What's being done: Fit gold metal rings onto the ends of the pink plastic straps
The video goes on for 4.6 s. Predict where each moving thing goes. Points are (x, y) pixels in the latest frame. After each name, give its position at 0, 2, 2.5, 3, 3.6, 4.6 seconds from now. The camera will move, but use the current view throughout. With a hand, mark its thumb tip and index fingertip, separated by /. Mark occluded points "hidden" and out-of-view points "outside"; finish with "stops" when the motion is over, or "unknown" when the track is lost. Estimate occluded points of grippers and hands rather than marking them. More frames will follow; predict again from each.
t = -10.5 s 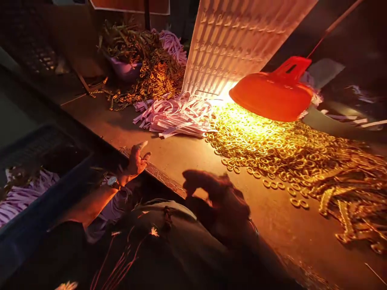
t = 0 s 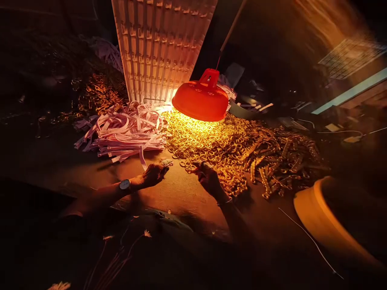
pink plastic strap: hidden (134, 172) hidden hidden (135, 182) (131, 179)
gold metal ring: hidden hidden (175, 158) (171, 164) (173, 169) (168, 169)

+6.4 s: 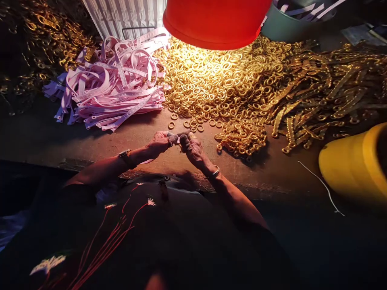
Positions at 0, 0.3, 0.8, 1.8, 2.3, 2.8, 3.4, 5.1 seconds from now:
pink plastic strap: (146, 161) (139, 167) (127, 168) (155, 165) stops
gold metal ring: (178, 139) (177, 155) (175, 164) (195, 159) stops
left hand: (184, 138)/(175, 143) (181, 154)/(175, 158) (179, 164)/(171, 167) (171, 134)/(171, 129) (156, 97)/(155, 97) (151, 95)/(147, 99) (172, 134)/(168, 138) (175, 133)/(174, 136)
right hand: (180, 136)/(179, 141) (172, 162)/(179, 162) (168, 169)/(176, 171) unknown

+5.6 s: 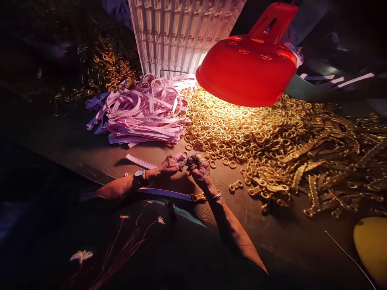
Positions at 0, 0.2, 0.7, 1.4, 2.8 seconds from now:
pink plastic strap: (145, 164) (143, 163) (141, 165) (143, 168) (139, 181)
gold metal ring: (186, 162) (184, 159) (183, 156) (187, 159) (182, 191)
left hand: (188, 165)/(183, 166) (186, 159)/(183, 161) (185, 155)/(179, 162) (190, 161)/(182, 163) (186, 194)/(177, 192)

